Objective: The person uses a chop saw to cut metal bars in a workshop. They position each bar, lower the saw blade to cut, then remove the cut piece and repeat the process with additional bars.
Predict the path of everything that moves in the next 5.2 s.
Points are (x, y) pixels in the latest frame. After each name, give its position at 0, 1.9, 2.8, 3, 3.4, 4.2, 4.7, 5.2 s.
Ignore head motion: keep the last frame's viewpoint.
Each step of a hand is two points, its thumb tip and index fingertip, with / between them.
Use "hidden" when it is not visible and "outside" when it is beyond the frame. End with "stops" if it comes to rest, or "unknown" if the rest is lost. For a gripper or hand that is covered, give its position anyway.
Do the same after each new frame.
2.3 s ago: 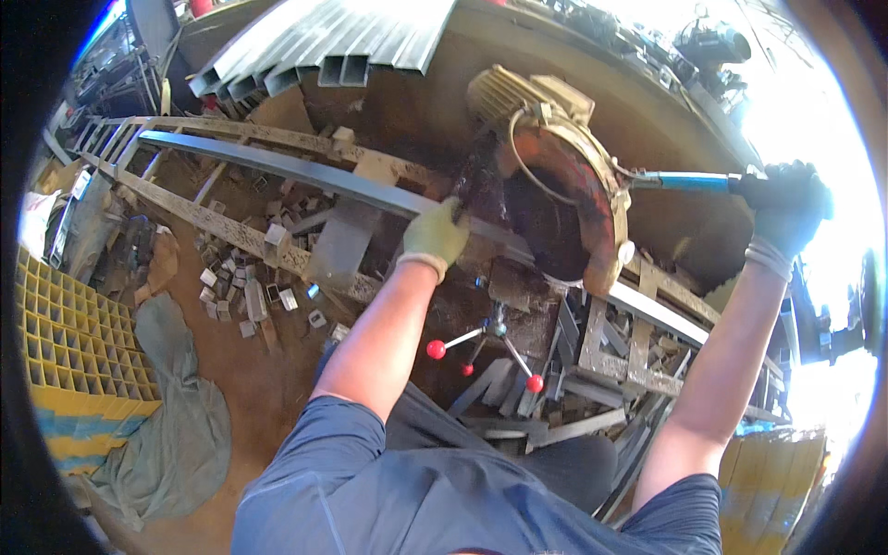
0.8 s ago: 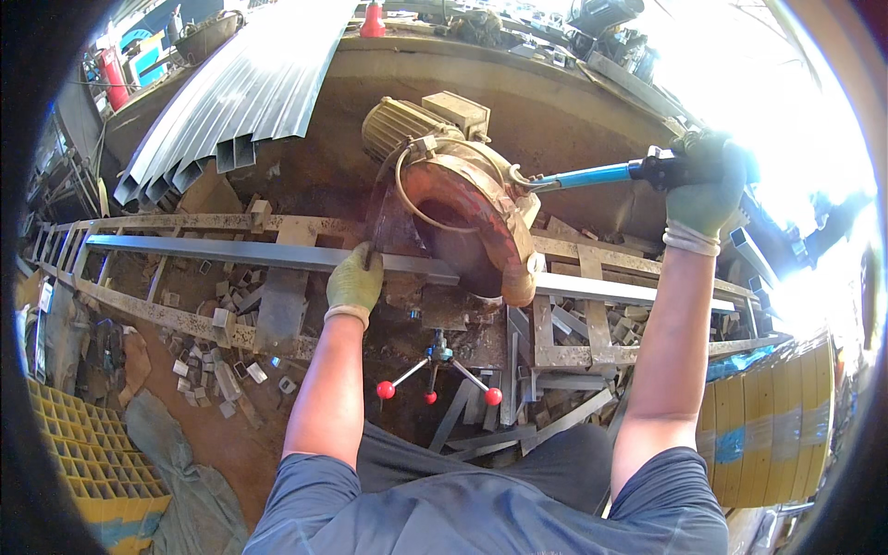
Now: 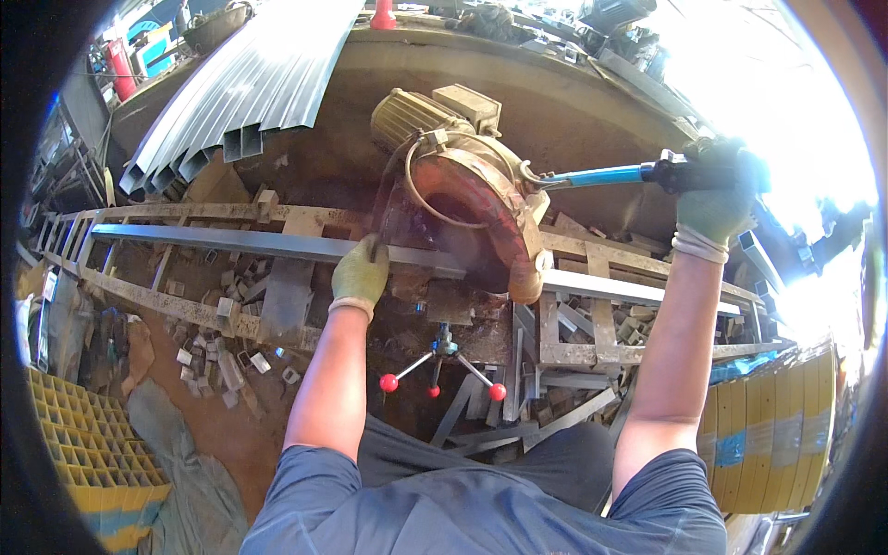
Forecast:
chop saw head with blue handle: (475, 197) (448, 138) (449, 151) stops
left hand: (383, 246)/(376, 237) (386, 240)/(380, 245) (438, 367)/(416, 362) (416, 364)/(408, 366) (425, 376)/(406, 370) (458, 427)/(457, 410) (387, 261)/(384, 273) (368, 241)/(372, 261)
right hand: (747, 156)/(729, 145) outside (482, 370)/(477, 366) (478, 368)/(473, 365) (431, 380)/(438, 354) (473, 379)/(472, 376) (466, 390)/(475, 372) (471, 383)/(474, 385)

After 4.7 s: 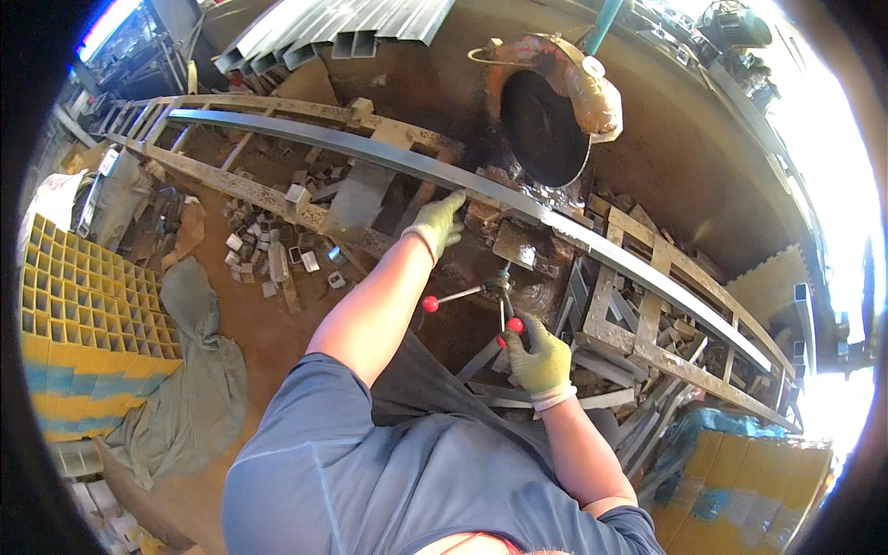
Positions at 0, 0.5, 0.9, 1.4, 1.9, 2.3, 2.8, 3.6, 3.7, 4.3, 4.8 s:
long square metal tube: (354, 144) (362, 146) (363, 148) (303, 167) (315, 172) (307, 155) (384, 105) (107, 113) (168, 118) (304, 247) (270, 248)
left hand: (464, 190)/(457, 202) (450, 167)/(447, 189) (447, 166)/(448, 170) (468, 203)/(475, 210) (347, 162)/(354, 157) (295, 150)/(326, 125) (344, 149)/(398, 86) (60, 292)/(126, 208) (136, 334)/(193, 281) (294, 409)/(303, 397) (266, 406)/(275, 394)
right hand: (506, 333)/(519, 319) (513, 327)/(514, 332) (535, 322)/(525, 334) (547, 270)/(555, 235) (586, 268)/(588, 233) (566, 259)/(572, 222) (555, 268)/(560, 239) (541, 307)/(545, 284) (522, 308)/(525, 285) (333, 365)/(326, 318) (244, 346)/(253, 328)

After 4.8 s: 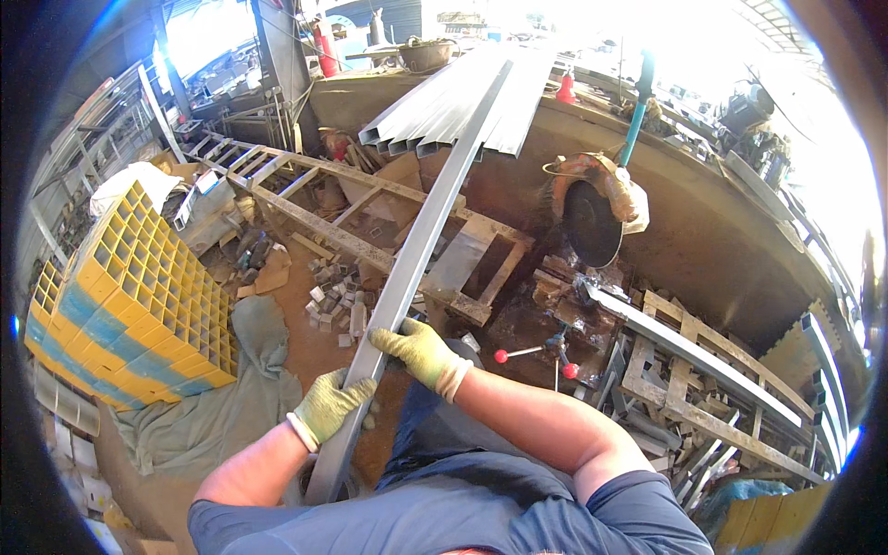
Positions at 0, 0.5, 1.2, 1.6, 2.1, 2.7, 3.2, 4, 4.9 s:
long square metal tube: (409, 271) (376, 260) (409, 180) (415, 157) (419, 126) (419, 103) hidden hidden hidden
short square metal tube: (698, 358) (698, 358) (698, 358) (698, 358) (698, 358) (698, 358) (698, 358) (688, 353) (718, 507)
left hand: (372, 382)/(374, 384) (329, 373)/(338, 367) (388, 250)/(374, 236) (373, 246)/(361, 246) (372, 173)/(366, 153) (373, 129)/(372, 132) (420, 225)/(425, 211) (448, 321)/(457, 310) (497, 338)/(504, 328)
right hand: (370, 333)/(370, 330) (370, 241)/(373, 257) (507, 344)/(495, 345) (530, 367)/(521, 364) (553, 393)/(546, 388) (548, 407)/(546, 403) (585, 410)/(585, 405) (689, 340)/(680, 340) (727, 495)/(717, 495)

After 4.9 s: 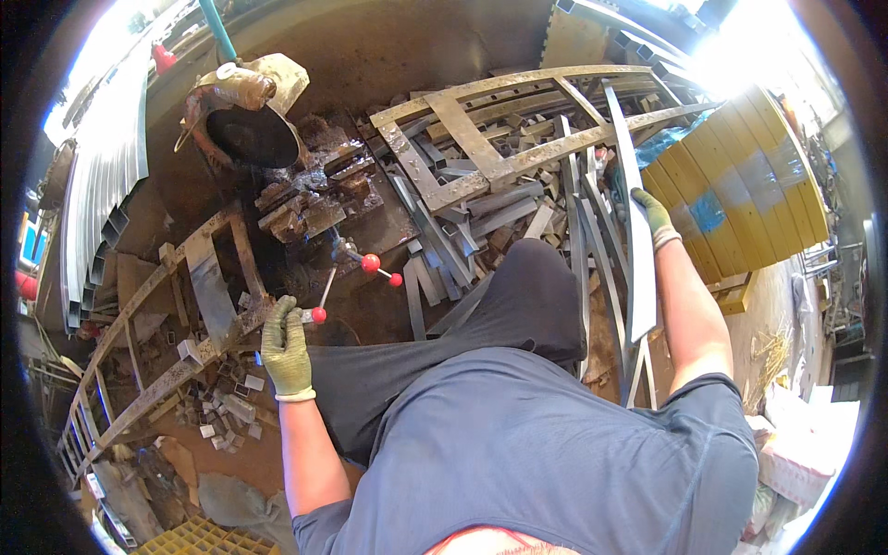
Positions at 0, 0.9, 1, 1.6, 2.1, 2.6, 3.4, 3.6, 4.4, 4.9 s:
short square metal tube: (634, 201) (631, 268) (624, 274) (618, 302) (619, 323) (637, 295) hidden hidden hidden hidden
square steel tube: hidden hidden hidden hidden hidden (625, 26) (625, 26) (622, 27) (584, 73) (543, 129)
left hand: (293, 316)/(287, 301) (278, 320)/(273, 306) (278, 318)/(274, 305) (272, 315)/(269, 302) (276, 302)/(271, 289) (278, 301)/(275, 289) (288, 311)/(286, 300) (286, 312)/(284, 300) (296, 291)/(294, 275) (440, 207)/(421, 165)
right hand: (631, 187)/(621, 195) (625, 370)/(621, 376) (614, 385)/(613, 388) (604, 426)/(611, 424) (598, 424)/(607, 422) (634, 388)/(637, 390) (602, 63)/(580, 65) (590, 0)/(574, 8) (533, 72)/(521, 66) (441, 191)/(417, 193)

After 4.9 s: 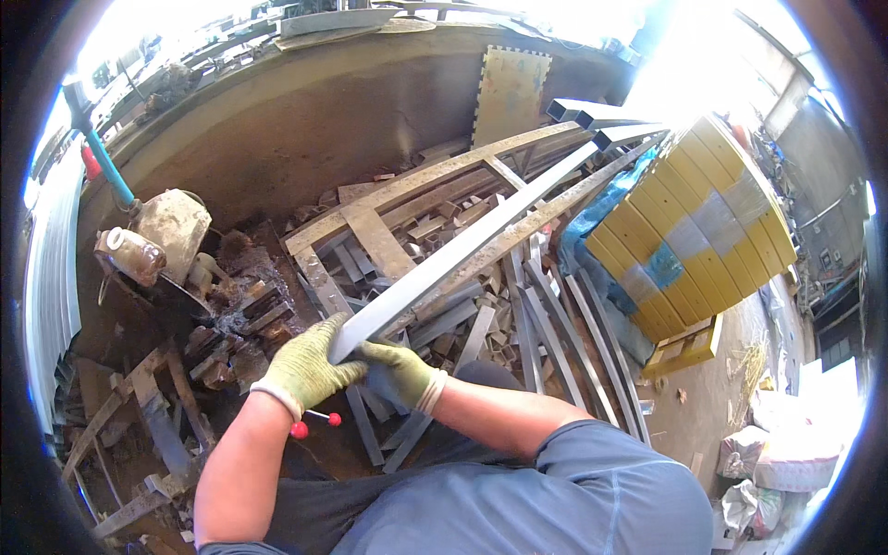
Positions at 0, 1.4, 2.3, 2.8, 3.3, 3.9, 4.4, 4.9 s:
square steel tube: (472, 239) (437, 201) (428, 219) (389, 233) (375, 232) (358, 246) stops
left hand: (359, 368)/(336, 315) (295, 319)/(290, 266) (269, 360)/(259, 317) (287, 307)/(283, 283) (320, 272)/(308, 256) (310, 288)/(298, 272) (309, 291)/(297, 276) (300, 292)/(288, 275)
right hand: (361, 343)/(338, 340) (418, 205)/(403, 209) (375, 280)/(376, 242) (400, 245)/(389, 218) (383, 243)/(375, 223) (365, 260)/(357, 238) (359, 263)/(351, 243) (337, 267)/(337, 250)

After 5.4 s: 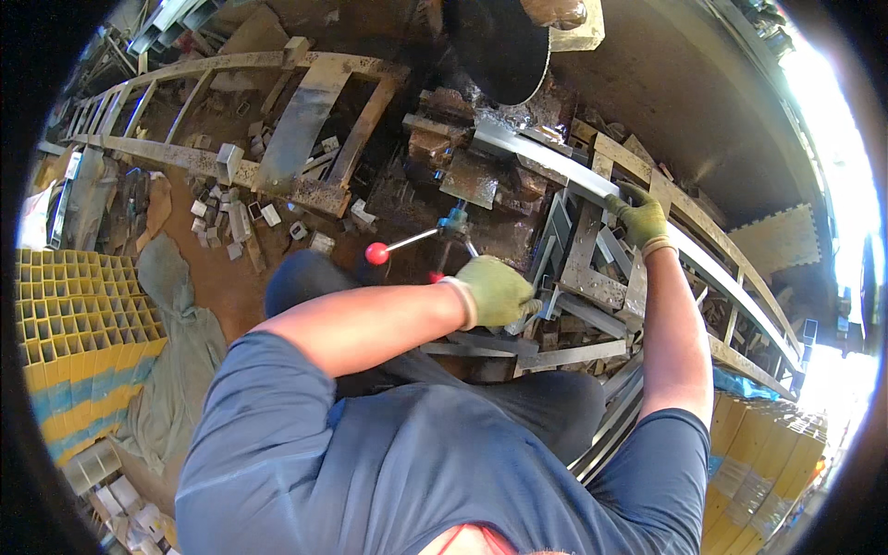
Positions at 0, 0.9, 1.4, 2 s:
left hand: (528, 308)/(512, 301) (516, 315)/(506, 311) (513, 342)/(527, 324) (470, 254)/(467, 245)
right hand: (607, 199)/(617, 185) (605, 198)/(617, 184) (594, 215)/(614, 192) (465, 289)/(480, 259)

